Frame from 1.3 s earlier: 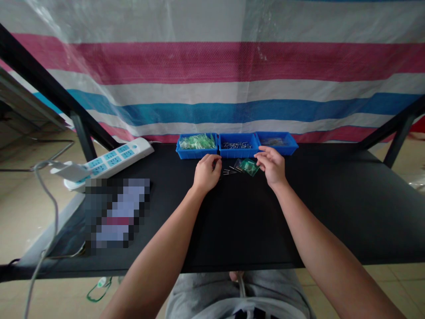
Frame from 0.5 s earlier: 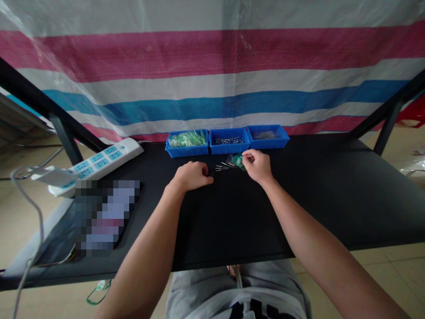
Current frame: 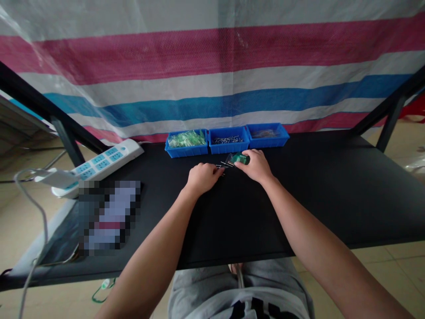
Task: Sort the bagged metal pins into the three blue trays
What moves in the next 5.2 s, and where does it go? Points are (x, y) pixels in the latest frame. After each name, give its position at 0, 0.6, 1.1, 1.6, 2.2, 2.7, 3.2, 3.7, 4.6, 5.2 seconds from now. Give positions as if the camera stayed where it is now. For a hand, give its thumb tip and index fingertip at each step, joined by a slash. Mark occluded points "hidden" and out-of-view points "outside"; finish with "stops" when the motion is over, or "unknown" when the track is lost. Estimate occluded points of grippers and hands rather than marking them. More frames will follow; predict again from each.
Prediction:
small bag with green contents: (240, 159) (238, 157) (230, 160) (185, 140) (186, 129) hidden hidden hidden hidden hidden
left hand: (223, 169)/(215, 179) (228, 165)/(225, 159) (226, 165)/(228, 164) (192, 142)/(194, 139) (180, 130)/(184, 125) (197, 130)/(195, 133) (218, 153)/(222, 149) (218, 165)/(224, 159) (229, 160)/(227, 155) (224, 158)/(227, 161)
right hand: (236, 163)/(240, 156) (235, 160)/(237, 148) (229, 162)/(232, 164) (239, 153)/(239, 150) (235, 154)/(235, 155) (235, 155)/(234, 157) (238, 161)/(234, 155) (234, 165)/(234, 156) (243, 149)/(238, 153) (234, 164)/(229, 150)

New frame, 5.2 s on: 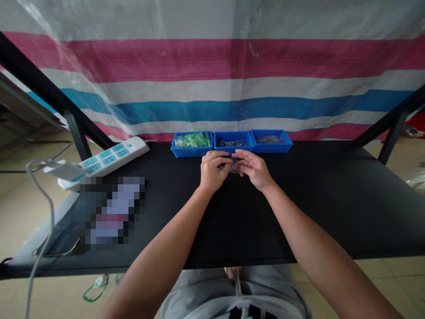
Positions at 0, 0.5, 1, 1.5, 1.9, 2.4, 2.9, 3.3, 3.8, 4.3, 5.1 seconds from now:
small clear plastic bag: (234, 165) (232, 158) (242, 161) (268, 138) hidden hidden hidden hidden hidden hidden hidden
left hand: (229, 160)/(231, 163) (229, 160)/(229, 171) (232, 159)/(232, 169) (221, 157)/(222, 162) (213, 165)/(219, 161) (219, 159)/(221, 164) (222, 154)/(222, 169) (225, 159)/(225, 164) (228, 162)/(228, 162) (220, 170)/(218, 160) (235, 169)/(236, 168)
right hand: (238, 166)/(234, 152) (240, 165)/(239, 155) (253, 154)/(250, 157) (262, 151)/(262, 146) (239, 165)/(238, 165) (238, 168)/(237, 170) (239, 162)/(236, 166) (236, 161)/(235, 160) (238, 163)/(239, 167) (248, 158)/(249, 142) (243, 166)/(239, 166)

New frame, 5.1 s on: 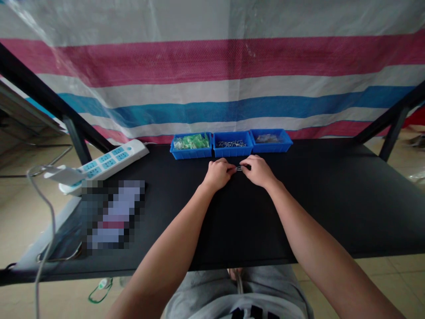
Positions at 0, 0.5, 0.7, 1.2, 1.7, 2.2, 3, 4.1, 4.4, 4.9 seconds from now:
left hand: (234, 170)/(236, 168) (235, 170)/(235, 162) (236, 170)/(235, 160) (231, 164)/(233, 167) (231, 168)/(232, 160) (221, 164)/(223, 161) (219, 168)/(220, 169) (230, 165)/(232, 167) (232, 165)/(232, 161) (229, 165)/(229, 162)
right hand: (242, 167)/(238, 166) (245, 164)/(243, 166) (243, 164)/(241, 165) (238, 165)/(239, 163) (240, 164)/(244, 171) (246, 160)/(246, 143) (248, 159)/(245, 158) (236, 170)/(238, 169) (241, 163)/(246, 169) (246, 159)/(246, 145)

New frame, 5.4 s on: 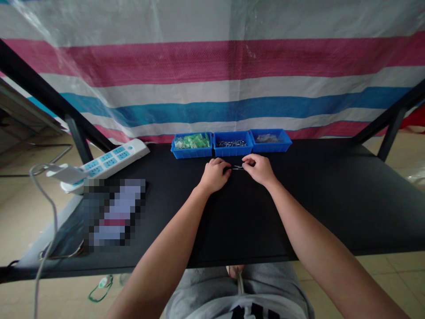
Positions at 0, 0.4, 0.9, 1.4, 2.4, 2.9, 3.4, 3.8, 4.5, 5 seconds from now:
left hand: (230, 170)/(231, 167) (230, 171)/(231, 169) (228, 170)/(229, 173) (226, 165)/(227, 167) (233, 160)/(230, 164) (231, 159)/(228, 171) (227, 156)/(227, 171) (231, 166)/(229, 170) (232, 171)/(233, 173) (229, 160)/(229, 170)
right hand: (244, 164)/(242, 162) (240, 169)/(238, 169) (239, 170)/(238, 169) (238, 167)/(239, 169) (236, 162)/(237, 168) (236, 163)/(236, 164) (243, 161)/(243, 151) (247, 158)/(247, 147) (242, 164)/(240, 167) (237, 162)/(238, 167)

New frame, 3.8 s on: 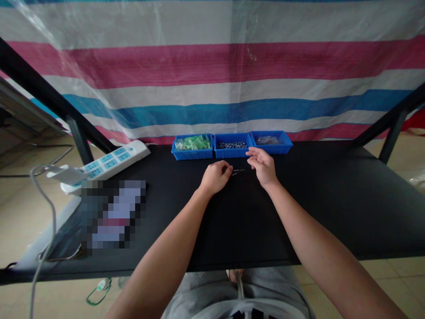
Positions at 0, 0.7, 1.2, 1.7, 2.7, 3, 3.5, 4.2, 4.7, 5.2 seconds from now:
thin metal pin: hidden hidden hidden hidden (240, 169) (238, 169) (234, 168) (233, 162) (233, 165) (237, 170)
left hand: (232, 168)/(230, 172) (233, 173)/(234, 175) (230, 162)/(230, 172) (233, 163)/(229, 176) (227, 165)/(226, 168) (228, 169)/(229, 170) (234, 171)/(236, 163) (231, 161)/(231, 156) (230, 158)/(228, 164) (218, 157)/(219, 160)
right hand: (248, 160)/(248, 149) (242, 166)/(241, 169) (238, 165)/(238, 169) (240, 162)/(241, 167) (246, 163)/(244, 163) (244, 169)/(241, 168) (239, 167)/(238, 169) (234, 168)/(236, 169) (231, 168)/(232, 171) (238, 168)/(248, 177)

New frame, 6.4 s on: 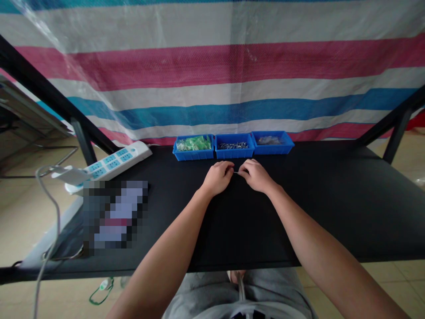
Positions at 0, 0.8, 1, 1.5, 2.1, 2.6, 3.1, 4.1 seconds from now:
left hand: (232, 169)/(235, 167) (232, 162)/(228, 179) (228, 158)/(228, 178) (212, 149)/(222, 167) (225, 160)/(223, 169) (222, 167)/(223, 164) (222, 168)/(223, 167) (214, 166)/(212, 161)
right hand: (239, 172)/(240, 175) (236, 168)/(237, 170) (238, 169)/(241, 176) (248, 153)/(243, 149) (249, 159)/(246, 160) (250, 164)/(248, 163) (248, 166)/(247, 166) (255, 171)/(253, 169)

